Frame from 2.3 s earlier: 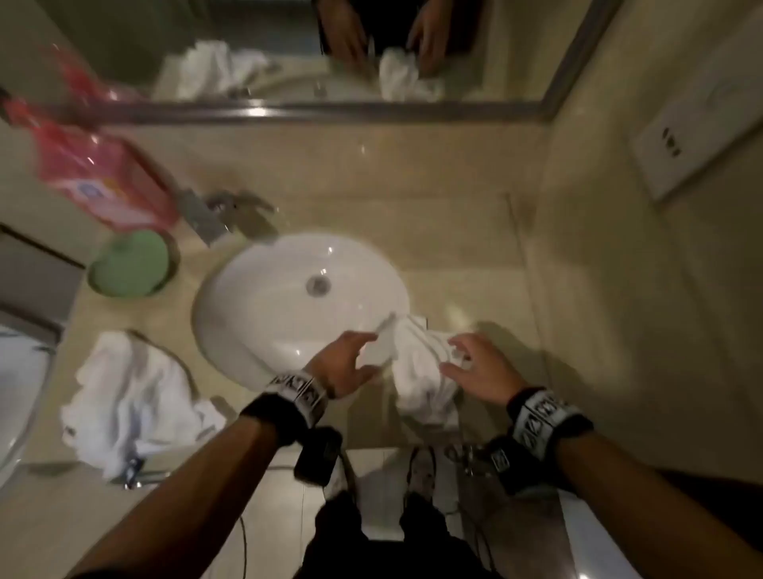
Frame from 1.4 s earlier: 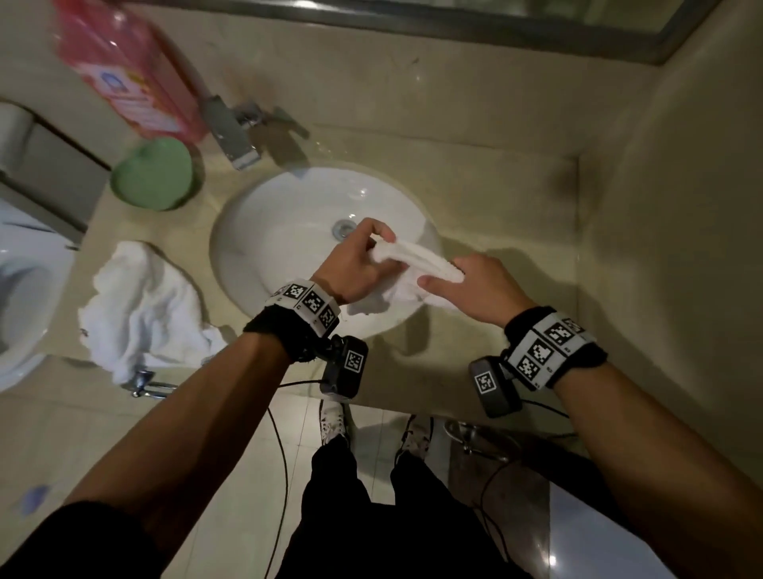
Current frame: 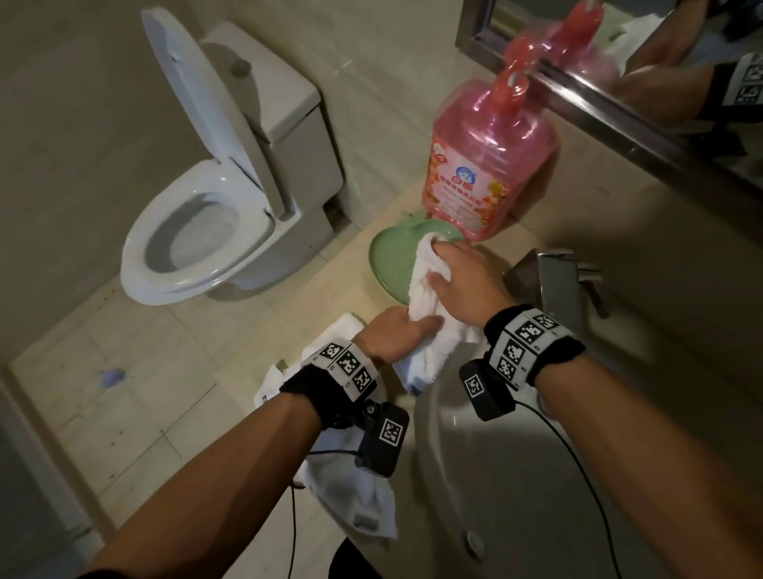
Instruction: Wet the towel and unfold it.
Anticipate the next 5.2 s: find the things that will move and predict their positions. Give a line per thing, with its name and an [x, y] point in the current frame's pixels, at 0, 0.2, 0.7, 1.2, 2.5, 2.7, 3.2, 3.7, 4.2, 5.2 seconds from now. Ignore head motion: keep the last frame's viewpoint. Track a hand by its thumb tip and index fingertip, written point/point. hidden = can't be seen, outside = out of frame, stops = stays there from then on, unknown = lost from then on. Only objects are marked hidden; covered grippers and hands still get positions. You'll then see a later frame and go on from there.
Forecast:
white towel: [434, 313] [429, 316] [426, 317] [518, 390] [652, 530] [685, 565] outside hidden outside outside
left hand: [439, 316]/[428, 331] [433, 314]/[418, 330] [439, 320]/[432, 332] [441, 367]/[444, 313] unknown
right hand: [432, 272]/[431, 247] [423, 274]/[424, 257] [431, 272]/[426, 254] [544, 340]/[533, 352] unknown

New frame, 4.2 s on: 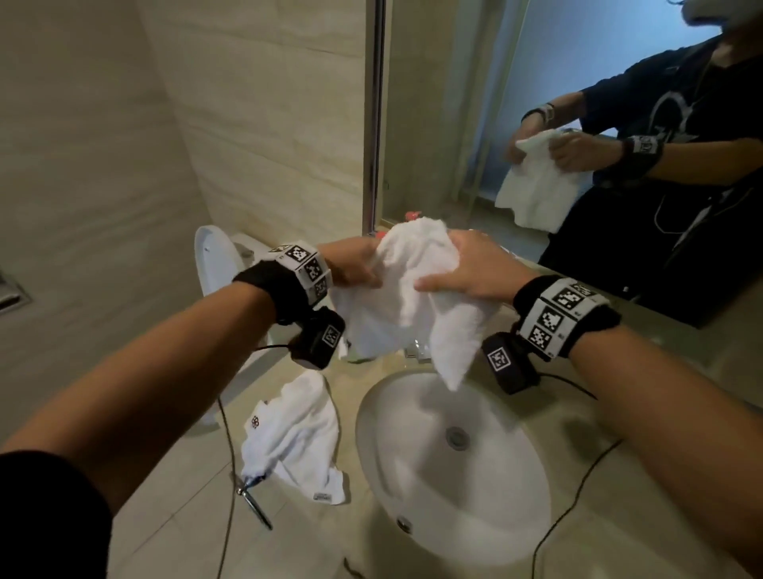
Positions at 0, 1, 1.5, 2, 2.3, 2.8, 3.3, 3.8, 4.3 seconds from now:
white towel: [411, 298] [424, 320] [424, 289] [417, 306] [412, 319] [422, 280] [416, 290] [418, 321] [413, 328]
left hand: [377, 287]/[385, 278] [422, 311]/[417, 296] [404, 251]/[404, 278] [424, 257]/[430, 272] [371, 326]/[370, 308] [399, 252]/[404, 271] [453, 282]/[447, 297] [389, 298]/[393, 292] [398, 273]/[385, 292]
right hand: [413, 278]/[429, 262] [430, 242]/[434, 265] [458, 268]/[457, 276] [433, 241]/[419, 266] [415, 313]/[438, 287] [446, 273]/[451, 268] [433, 258]/[427, 283] [436, 318]/[444, 317] [463, 268]/[457, 279]

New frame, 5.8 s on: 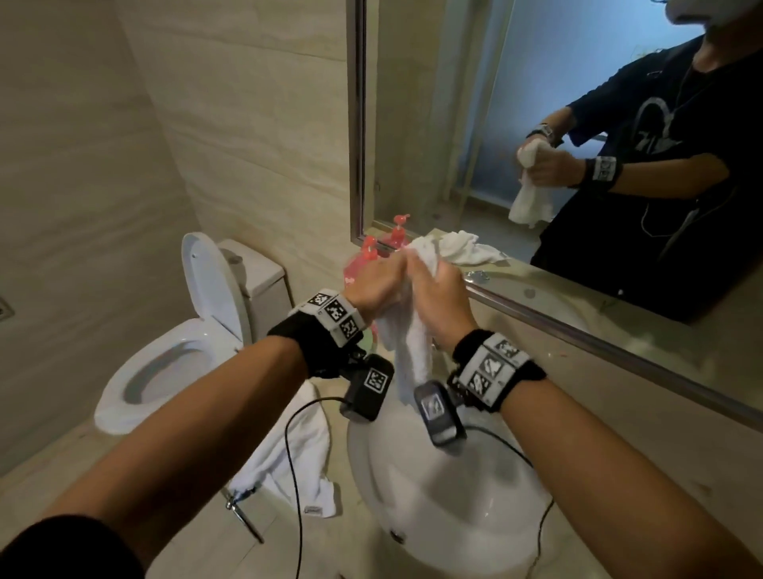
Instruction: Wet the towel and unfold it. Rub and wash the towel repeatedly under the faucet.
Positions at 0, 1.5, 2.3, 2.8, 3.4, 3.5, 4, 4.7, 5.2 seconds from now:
white towel: [408, 320] [418, 325] [417, 312] [419, 336] [440, 415] [431, 414] [430, 380] [421, 397] [417, 396]
left hand: [413, 253]/[421, 274] [449, 292]/[441, 302] [414, 269]/[419, 299] [426, 297]/[432, 321] [423, 391]/[406, 403] [419, 386]/[409, 403] [414, 374]/[411, 383] [406, 367]/[403, 380] [407, 371]/[407, 378]
right hand: [411, 250]/[403, 270] [438, 258]/[431, 280] [428, 293]/[431, 297] [430, 287]/[423, 318] [449, 406]/[459, 414] [453, 401]/[451, 396] [438, 358]/[430, 341] [415, 378]/[415, 384] [419, 373]/[422, 383]

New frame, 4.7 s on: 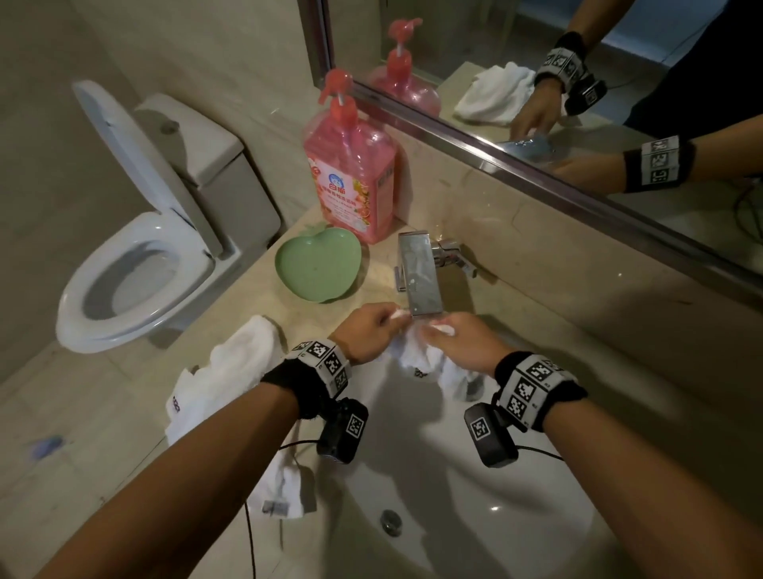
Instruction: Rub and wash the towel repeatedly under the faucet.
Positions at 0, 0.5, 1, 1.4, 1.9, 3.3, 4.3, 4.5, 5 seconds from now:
left hand: [407, 313]/[401, 332] [409, 317]/[409, 325] [399, 328]/[400, 322] [420, 323]/[429, 308] [412, 316]/[416, 321] [412, 327]/[407, 336] [437, 320]/[440, 318] [421, 329]/[418, 336] [404, 317]/[408, 311]
right hand: [421, 326]/[422, 330] [429, 316]/[432, 333] [420, 319]/[423, 338] [429, 320]/[433, 341] [415, 328]/[412, 336] [433, 309]/[430, 311] [431, 334]/[447, 344] [448, 313]/[449, 313] [405, 325]/[401, 314]

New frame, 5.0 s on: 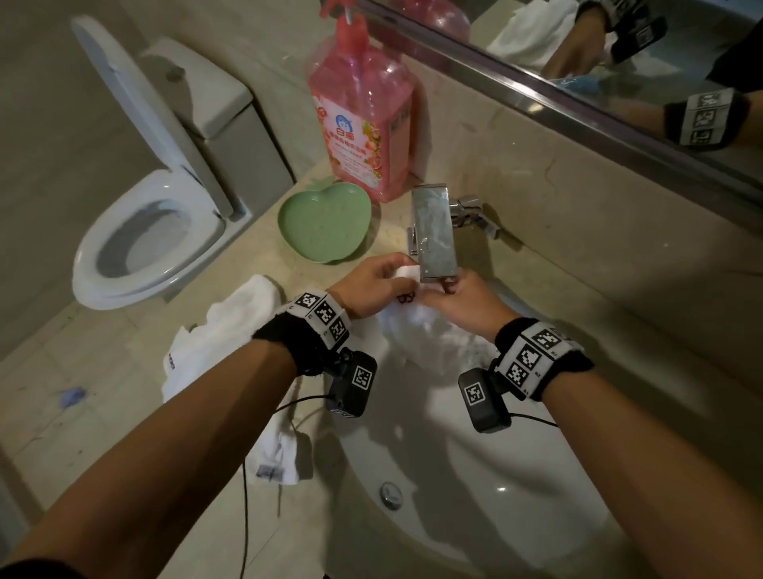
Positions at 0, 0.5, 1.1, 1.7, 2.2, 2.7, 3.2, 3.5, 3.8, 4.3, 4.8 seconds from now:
white towel: [429, 328] [448, 323] [441, 312] [412, 314] [449, 305] [428, 325] [441, 324] [445, 322] [445, 311] [412, 316] [448, 318]
left hand: [414, 281]/[418, 275] [435, 284]/[447, 281] [401, 280]/[394, 302] [395, 272]/[389, 287] [421, 284]/[431, 282] [411, 278]/[417, 283] [436, 286]/[445, 284] [445, 282]/[443, 264] [412, 295]/[418, 301] [398, 272]/[399, 272] [432, 285]/[442, 285]
right hand: [415, 290]/[411, 278] [451, 290]/[452, 282] [463, 258]/[454, 264] [428, 285]/[420, 274] [462, 254]/[452, 272] [415, 292]/[425, 313] [440, 298]/[432, 292] [449, 277]/[443, 290] [458, 251]/[443, 255] [415, 282]/[409, 284] [445, 290]/[449, 292]

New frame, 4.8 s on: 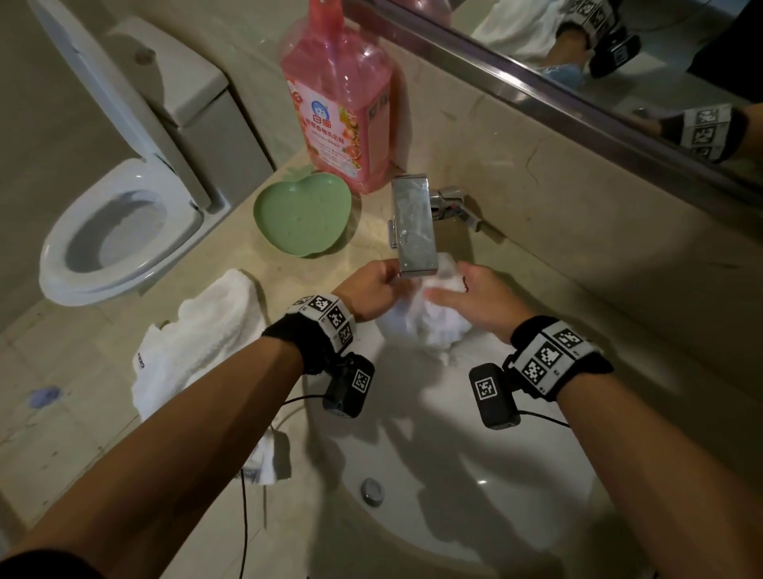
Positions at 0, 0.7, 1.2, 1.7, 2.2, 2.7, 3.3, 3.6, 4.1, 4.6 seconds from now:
white towel: [429, 313] [411, 310] [419, 303] [423, 315] [395, 321] [419, 312] [423, 302] [391, 307] [427, 315] [422, 306]
left hand: [413, 279]/[424, 279] [382, 283]/[380, 295] [389, 290]/[391, 289] [415, 276]/[419, 275] [396, 271]/[390, 255] [394, 279]/[399, 279] [385, 276]/[393, 290] [380, 260]/[377, 273] [416, 278]/[430, 275] [395, 275]/[399, 273]
right hand: [426, 285]/[430, 286] [405, 300]/[416, 273] [434, 274]/[427, 277] [427, 277]/[422, 278] [386, 296]/[385, 291] [428, 278]/[427, 269] [432, 262]/[427, 259] [387, 276]/[380, 279] [416, 296]/[420, 279] [427, 284]/[428, 285]

